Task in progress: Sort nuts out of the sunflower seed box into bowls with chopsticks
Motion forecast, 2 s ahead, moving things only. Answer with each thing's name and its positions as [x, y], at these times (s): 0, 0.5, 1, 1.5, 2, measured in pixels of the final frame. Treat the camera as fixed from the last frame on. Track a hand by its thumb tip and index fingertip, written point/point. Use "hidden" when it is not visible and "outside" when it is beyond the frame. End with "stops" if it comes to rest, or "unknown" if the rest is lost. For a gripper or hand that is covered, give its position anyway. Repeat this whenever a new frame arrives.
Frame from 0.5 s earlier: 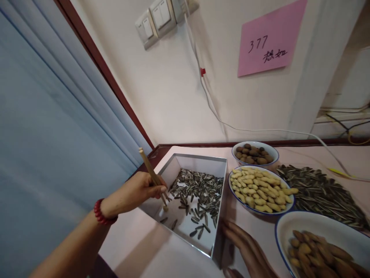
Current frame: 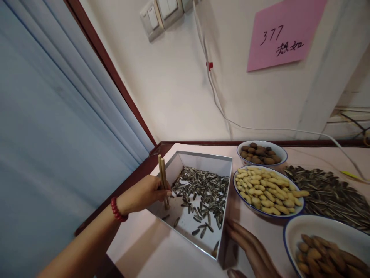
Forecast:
wooden chopsticks: [164, 181] [150, 164] [213, 140] [229, 145] [141, 170]
peanut in shell: [167, 206] [182, 195] [269, 190] [279, 193] hidden
left hand: [174, 193]/[169, 200] [173, 173]/[172, 180] [253, 160]/[246, 166] [272, 168]/[262, 172] [183, 179]/[186, 177]

